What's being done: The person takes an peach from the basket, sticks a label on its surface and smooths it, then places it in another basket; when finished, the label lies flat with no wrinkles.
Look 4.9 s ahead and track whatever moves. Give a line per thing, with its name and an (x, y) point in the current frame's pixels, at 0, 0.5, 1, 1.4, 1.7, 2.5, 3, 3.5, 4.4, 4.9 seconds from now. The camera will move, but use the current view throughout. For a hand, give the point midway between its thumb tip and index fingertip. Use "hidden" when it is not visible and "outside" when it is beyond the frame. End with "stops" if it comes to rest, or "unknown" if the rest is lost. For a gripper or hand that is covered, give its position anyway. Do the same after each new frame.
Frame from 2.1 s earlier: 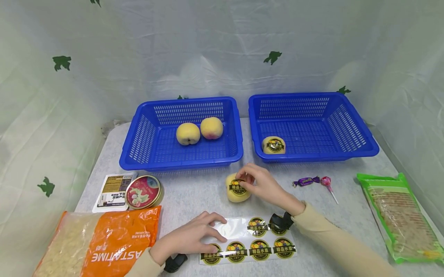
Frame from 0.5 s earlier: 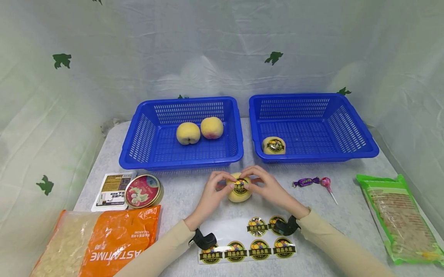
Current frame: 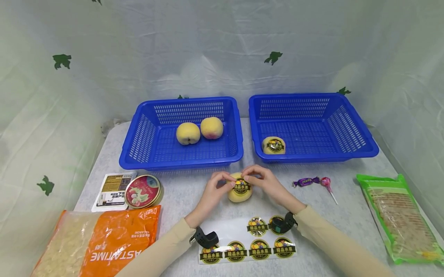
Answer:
yellow peach: (240, 189) (239, 189) (240, 188) (239, 188) (239, 188) (238, 188) (238, 188) (237, 189) (282, 158) (302, 128)
round black and gold label: (241, 186) (241, 186) (241, 186) (241, 186) (239, 186) (239, 186) (239, 186) (238, 187) (289, 155) (308, 122)
left hand: (228, 182) (229, 181) (229, 180) (230, 179) (232, 183) (233, 186) (229, 183) (220, 179) (251, 165) (260, 151)
right hand: (237, 176) (235, 175) (235, 175) (238, 179) (238, 181) (237, 186) (235, 185) (233, 187) (283, 155) (301, 124)

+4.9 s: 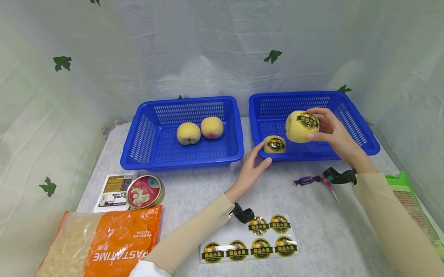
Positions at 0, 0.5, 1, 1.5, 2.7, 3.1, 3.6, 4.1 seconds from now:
yellow peach: (302, 127) (294, 110) (282, 109) (271, 124) (268, 127) stops
round black and gold label: (308, 121) (298, 104) (284, 103) (271, 117) (269, 123) stops
left hand: (261, 150) (260, 147) (261, 148) (261, 148) (261, 148) (261, 149) (260, 149) (250, 160)
right hand: (301, 123) (292, 106) (276, 105) (264, 119) (268, 124) (270, 116) (271, 102) (255, 108)

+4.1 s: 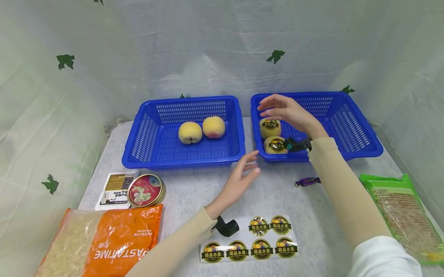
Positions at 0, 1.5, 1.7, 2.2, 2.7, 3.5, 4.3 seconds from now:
yellow peach with red blush: (214, 127) (214, 127) (214, 127) (213, 127) (209, 121) (208, 110) (244, 148)
left hand: (251, 160) (179, 153) stops
right hand: (257, 108) (204, 114) (203, 118) (202, 122) (201, 116) (203, 103) (236, 144)

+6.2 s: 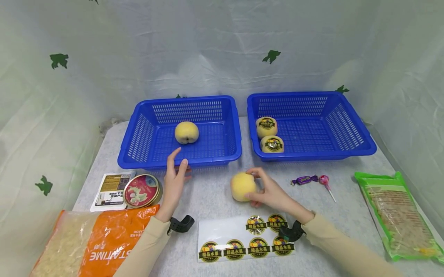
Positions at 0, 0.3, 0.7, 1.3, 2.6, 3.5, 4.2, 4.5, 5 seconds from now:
round black and gold label: (256, 225) (256, 225) (256, 225) (256, 225) (256, 225) (256, 225) (255, 202) (251, 192) (246, 189)
left hand: (177, 154) (177, 154) (176, 154) (189, 161) (240, 249) (241, 249) (241, 248) (242, 242) (232, 204)
right hand: (240, 183) (241, 183) (241, 187) (252, 181) (252, 219) (251, 221) (250, 196) (244, 186) (241, 183)

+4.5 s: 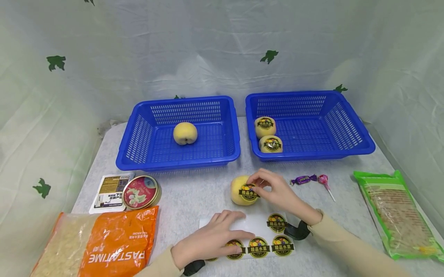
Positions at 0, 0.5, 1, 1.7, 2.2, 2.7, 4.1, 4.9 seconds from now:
left hand: (241, 243) (231, 204) (231, 191) (236, 187) (237, 188) (238, 189) (232, 183) (232, 183)

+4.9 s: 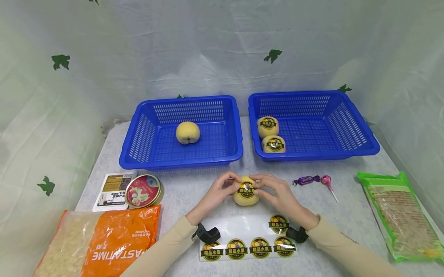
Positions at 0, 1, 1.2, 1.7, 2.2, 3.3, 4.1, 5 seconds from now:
yellow peach with red blush: (246, 191) (263, 191) (275, 183) (304, 144) (307, 131) (295, 122) (292, 125) (292, 125)
round black and gold label: (246, 189) (266, 188) (281, 180) (312, 139) (313, 127) (296, 115) (293, 120) (294, 120)
left hand: (234, 183) (239, 174) (247, 169) (258, 153) (260, 149) (260, 150) (260, 150) (256, 156)
right hand: (247, 192) (260, 187) (274, 178) (306, 140) (306, 126) (287, 116) (285, 121) (285, 97)

